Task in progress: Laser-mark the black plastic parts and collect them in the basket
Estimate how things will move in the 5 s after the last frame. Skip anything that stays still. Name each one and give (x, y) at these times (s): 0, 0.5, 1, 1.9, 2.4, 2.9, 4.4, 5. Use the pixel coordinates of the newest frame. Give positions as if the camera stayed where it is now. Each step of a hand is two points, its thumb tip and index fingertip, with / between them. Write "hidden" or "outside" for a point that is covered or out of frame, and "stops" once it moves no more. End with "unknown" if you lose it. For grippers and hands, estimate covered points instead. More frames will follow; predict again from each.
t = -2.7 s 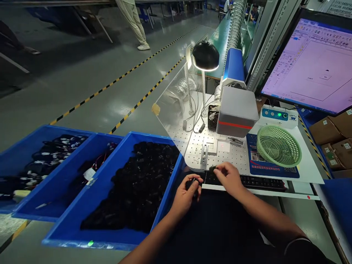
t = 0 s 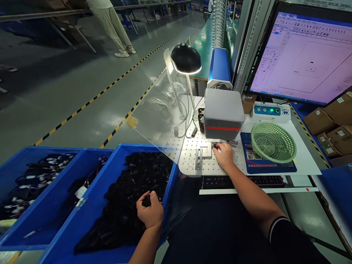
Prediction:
green plastic basket: (273, 143) (273, 143) (273, 143) (267, 147) stops
handful of black plastic parts: (147, 200) (147, 200) (148, 200) (163, 202) (175, 208) (185, 207) (164, 193) (155, 199)
small black plastic part: (216, 146) (215, 146) (215, 146) (215, 146) (215, 146) (215, 146) (266, 147) (266, 147)
left hand: (154, 192)/(149, 193) (155, 191)/(149, 192) (155, 191)/(149, 192) (165, 193)/(168, 186) (177, 197)/(182, 193) (188, 195)/(191, 193) (174, 185)/(173, 185) (162, 191)/(159, 191)
right hand: (214, 148)/(215, 146) (226, 178)/(222, 173) (228, 192)/(222, 187) (260, 169)/(262, 163) (258, 168)/(259, 163) (216, 148)/(215, 144) (214, 153)/(215, 155) (217, 150)/(216, 146)

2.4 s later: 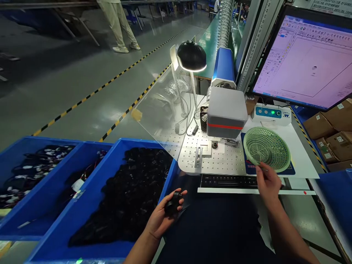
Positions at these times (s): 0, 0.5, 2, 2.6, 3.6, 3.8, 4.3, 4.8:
handful of black plastic parts: (173, 205) (183, 205) (163, 189) (153, 195) stops
small black plastic part: (215, 145) (215, 145) (266, 148) stops
small black plastic part: hidden hidden (215, 152) (216, 145) stops
left hand: (175, 194)/(180, 190) (186, 192)/(189, 190) (173, 182)/(171, 182) (160, 187)/(157, 188) stops
right hand: (257, 169)/(258, 164) (216, 147)/(215, 143) (214, 152)/(215, 154) (216, 149)/(216, 145) (215, 148)/(215, 147) (215, 148)/(215, 146) (215, 148)/(215, 145) (225, 176)/(223, 171)

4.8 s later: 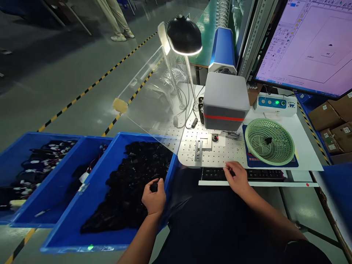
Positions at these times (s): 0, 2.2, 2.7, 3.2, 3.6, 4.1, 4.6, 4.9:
handful of black plastic parts: (154, 187) (149, 186) (162, 187) (177, 188) (192, 189) (154, 187) (155, 192) (154, 192)
small black plastic part: (215, 137) (215, 137) (218, 139) (259, 135) stops
small black plastic part: hidden hidden hidden hidden (201, 184) (216, 143) (216, 137) (216, 137)
left hand: (161, 180)/(158, 180) (156, 179)/(148, 182) unknown
right hand: (226, 169)/(223, 164) (223, 147)/(223, 143) (219, 139)/(219, 137) (235, 155)/(235, 149) (200, 188)/(199, 184) (216, 145)/(216, 145) (216, 139)/(215, 138) (216, 141)/(216, 139)

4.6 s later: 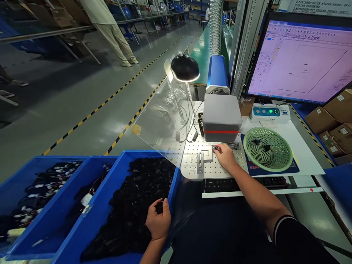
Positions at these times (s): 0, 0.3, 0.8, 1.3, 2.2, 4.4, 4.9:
small black plastic part: (216, 148) (217, 148) (217, 148) (216, 148) (216, 148) (224, 152) (272, 160)
right hand: (217, 150)/(216, 148) (217, 151)/(217, 150) (217, 151)/(217, 150) (225, 164)/(224, 161) (230, 182)/(227, 180) (226, 152)/(226, 152) (208, 185)/(207, 179)

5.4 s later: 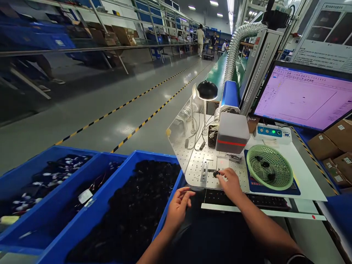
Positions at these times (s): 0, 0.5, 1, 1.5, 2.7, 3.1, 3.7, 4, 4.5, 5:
small black plastic part: (216, 174) (219, 161) (220, 161) (220, 161) (220, 160) (220, 160) (220, 160) (220, 160) (220, 161) (235, 163)
small black plastic part: hidden (159, 211) (158, 211) (159, 210) (160, 210) hidden hidden hidden (150, 212) (153, 210)
left hand: (189, 193)/(189, 190) (166, 205)/(162, 204) (166, 205)/(162, 204) (166, 204)/(162, 204) (167, 204)/(163, 204) (160, 204)/(157, 208) (160, 208)/(154, 209) (160, 202)/(154, 207) (158, 202)/(155, 204) (163, 202)/(157, 200)
right hand: (218, 176)/(217, 175) (220, 161)/(219, 160) (221, 163)/(220, 162) (220, 163)/(220, 161) (228, 208)/(224, 203) (233, 188)/(230, 186) (234, 175)/(232, 175) (234, 175)/(232, 175) (223, 164)/(222, 160) (236, 164)/(236, 162)

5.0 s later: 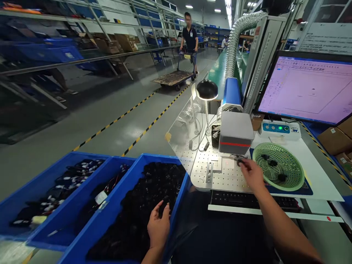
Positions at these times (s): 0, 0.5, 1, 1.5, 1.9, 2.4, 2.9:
small black plastic part: (240, 161) (280, 165) stops
small black plastic part: (162, 210) (204, 203) (209, 206) (227, 165) (225, 160) stops
left hand: (171, 203)/(165, 200) (208, 206)/(204, 200) (212, 209)/(212, 202) (175, 196)/(168, 192) (169, 209)/(162, 203) (171, 209)/(164, 203) (172, 208)/(169, 202)
right hand: (242, 164)/(242, 161) (220, 202)/(217, 195) (211, 210)/(209, 210) (227, 165)/(225, 164) (226, 162)/(225, 160) stops

